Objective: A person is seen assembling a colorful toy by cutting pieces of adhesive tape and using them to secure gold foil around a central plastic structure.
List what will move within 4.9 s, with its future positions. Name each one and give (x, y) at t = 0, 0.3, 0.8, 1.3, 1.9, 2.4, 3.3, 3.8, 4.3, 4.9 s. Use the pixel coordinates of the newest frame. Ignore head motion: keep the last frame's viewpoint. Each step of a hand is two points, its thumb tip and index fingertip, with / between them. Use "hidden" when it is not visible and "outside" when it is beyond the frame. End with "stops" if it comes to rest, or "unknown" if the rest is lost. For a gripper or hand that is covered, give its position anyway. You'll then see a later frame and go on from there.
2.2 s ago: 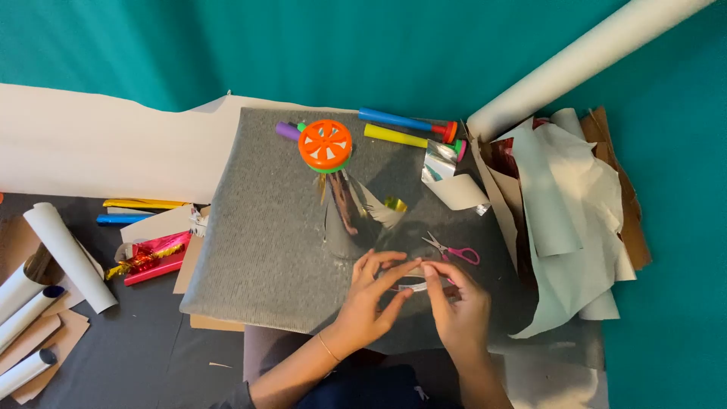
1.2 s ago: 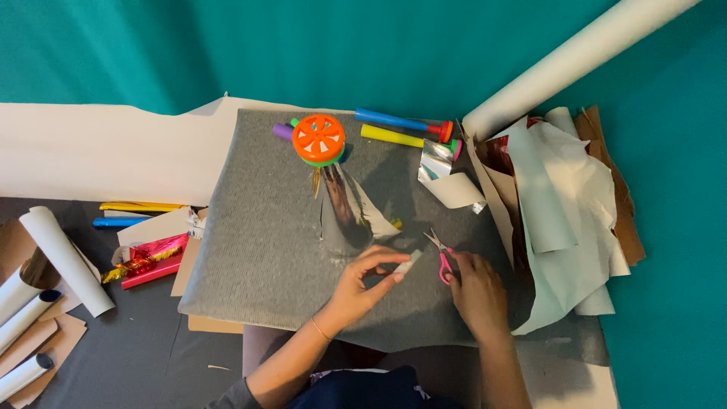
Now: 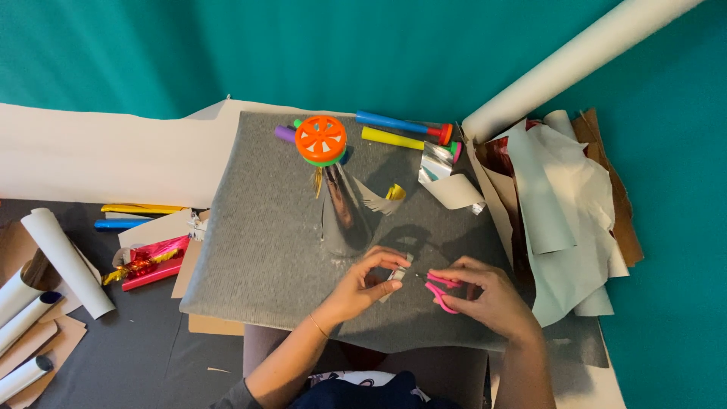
pink-handled scissors: (436, 286) (438, 286) (446, 265) (450, 270) stops
roll of clear tape: (395, 277) (398, 277) (406, 285) (411, 279) (416, 270) stops
fringed gold foil strip: (382, 200) (382, 200) (382, 200) (382, 200) (382, 200) (382, 200) (352, 190) (347, 238) (348, 252) (346, 254)
left hand: (400, 285)/(408, 268) (402, 285)/(408, 256) (405, 292)/(403, 240) (402, 290)/(402, 239) (400, 286)/(407, 244) (351, 253)/(332, 226) (344, 215)/(325, 185) (349, 215)/(329, 179) stops
right hand: (438, 302)/(427, 273) (440, 299)/(427, 275) (451, 283)/(453, 277) (428, 279)/(427, 265) (408, 251)/(407, 247) (417, 216)/(415, 201) (354, 217)/(368, 207) (374, 228)/(382, 219) (353, 214)/(353, 213) (347, 214)/(352, 212)

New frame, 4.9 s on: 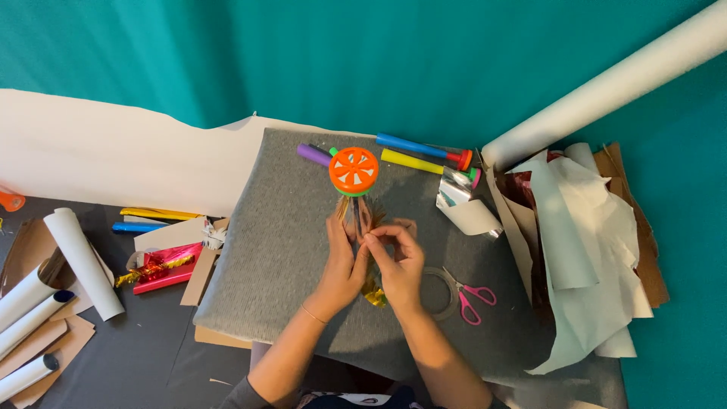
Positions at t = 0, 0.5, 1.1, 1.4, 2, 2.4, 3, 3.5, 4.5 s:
silver cone horn with orange cap: (356, 215) (355, 219) (365, 224) (384, 217) (404, 197) (406, 213) (409, 216) (376, 231) (381, 230)
fringed gold foil strip: (374, 284) (371, 291) (366, 292) (371, 279) (356, 233) (382, 255) (392, 271) (405, 286) (428, 229)
left hand: (365, 241)/(346, 199) (365, 240)/(345, 196) (361, 248)/(361, 199) (374, 247)/(360, 212) (317, 238)/(329, 245) (358, 260)/(361, 269) (372, 278)/(372, 284) (384, 252)/(383, 214) (390, 259)/(383, 224)
right hand: (365, 236)/(370, 234) (365, 238)/(389, 214) (386, 306)/(391, 249) (388, 293)/(406, 247) (389, 275)/(437, 236) (397, 291)/(408, 244) (407, 284)/(411, 244) (434, 259)/(416, 244) (402, 244)/(405, 238)

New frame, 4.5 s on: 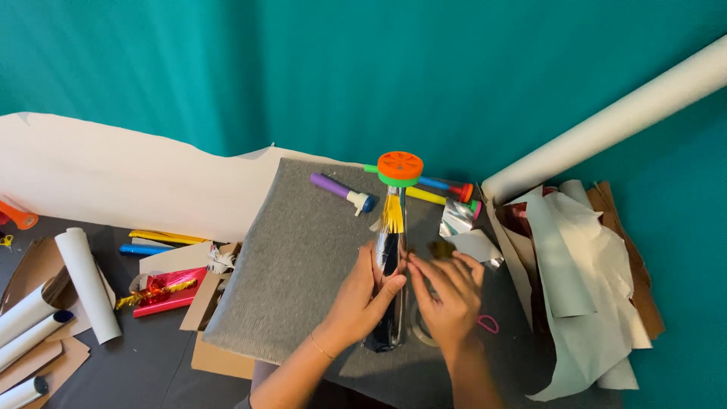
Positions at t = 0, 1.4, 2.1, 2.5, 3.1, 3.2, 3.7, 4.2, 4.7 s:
silver cone horn with orange cap: (391, 250) (387, 251) (390, 244) (389, 241) (383, 252) (387, 262) (384, 264) (377, 269) (373, 265)
fringed gold foil strip: (434, 251) (416, 268) (410, 256) (403, 255) (385, 258) (389, 269) (388, 271) (403, 292) (382, 284)
left hand: (399, 277)/(392, 246) (397, 272)/(389, 252) (399, 269)/(388, 242) (391, 269)/(382, 235) (386, 286)/(366, 249) (387, 290)/(371, 257) (390, 289)/(366, 252) (375, 301)/(349, 262) (374, 295)/(352, 261)
right hand: (410, 265)/(413, 259) (420, 261)/(419, 256) (405, 264)/(407, 260) (403, 281)/(400, 264) (390, 301)/(394, 273) (386, 307)/(398, 280) (376, 312)/(395, 282) (393, 305)/(390, 299) (386, 308)/(383, 303)

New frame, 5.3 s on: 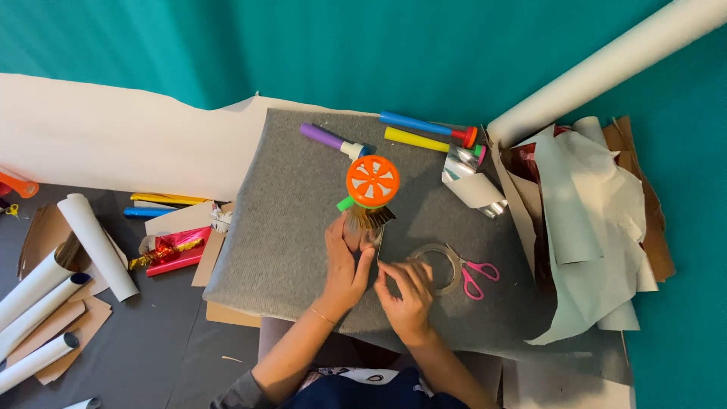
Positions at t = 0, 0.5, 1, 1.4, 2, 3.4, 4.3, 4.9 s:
silver cone horn with orange cap: (366, 219) (364, 215) (357, 215) (359, 213) (358, 214) (362, 212) (360, 206) (359, 199)
fringed gold foil strip: (378, 235) (401, 235) (397, 212) (378, 225) (393, 222) (388, 256) (390, 237) (368, 263)
left hand: (369, 250)/(347, 214) (373, 239)/(339, 203) (361, 244)/(342, 207) (364, 236)/(348, 199) (365, 233)/(345, 193) (374, 236)/(353, 198) (374, 232)/(338, 206) (364, 228)/(335, 190)
right hand: (382, 267)/(380, 265) (382, 231)/(388, 216) (383, 219)/(381, 219) (386, 218)/(382, 219) (388, 228)/(387, 226) (386, 218)/(393, 216) (381, 245)/(382, 246) (359, 265)/(361, 255)

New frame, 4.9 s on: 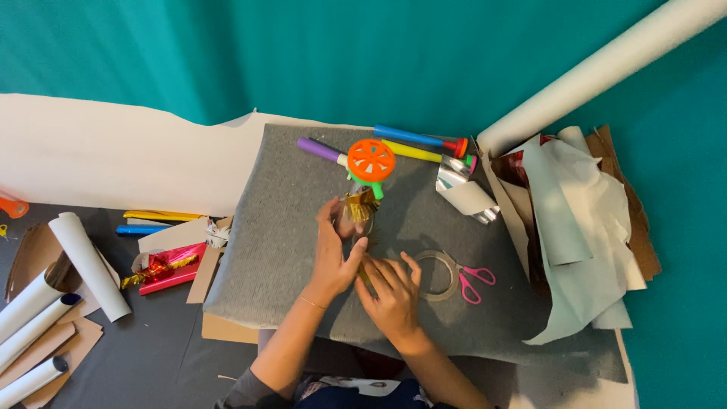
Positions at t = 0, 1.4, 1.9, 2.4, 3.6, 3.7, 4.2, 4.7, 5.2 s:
roll of clear tape: (434, 276) (434, 276) (434, 276) (434, 276) (439, 222) (440, 220) (453, 209) stops
fringed gold foil strip: (367, 270) (393, 219) stops
left hand: (362, 235)/(334, 199) (324, 266)/(301, 244) (325, 271)/(299, 246) (343, 286)/(348, 274) (430, 220)/(447, 224) (432, 221)/(445, 225) (434, 226)/(446, 224) (437, 227)/(447, 233) (436, 223)/(450, 228)

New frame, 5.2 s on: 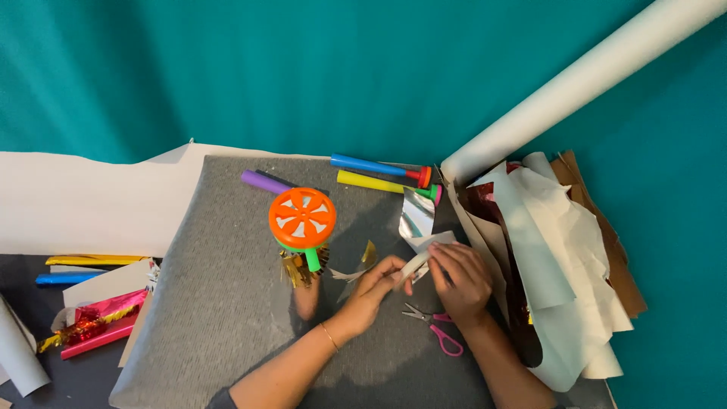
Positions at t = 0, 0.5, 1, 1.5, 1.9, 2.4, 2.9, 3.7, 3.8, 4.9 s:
roll of clear tape: (415, 266) (416, 260) (406, 268) (404, 288) (405, 294) (408, 297) (409, 299) (409, 298) (408, 284) (394, 261)
left hand: (400, 269)/(416, 274) (399, 269)/(414, 266) (394, 268)/(404, 273) (395, 268)/(392, 294) (403, 272)/(392, 304) (406, 277)/(396, 308) (407, 276)/(393, 307) (403, 275)/(398, 307) (394, 271)/(397, 294) (397, 268)/(395, 269)
right hand: (429, 251)/(429, 249) (428, 249)/(435, 237) (414, 265)/(413, 249) (414, 285)/(406, 297) (407, 296)/(404, 310) (408, 304)/(404, 314) (409, 305)/(405, 315) (411, 301)/(403, 310) (414, 287)/(403, 283) (412, 268)/(411, 268)

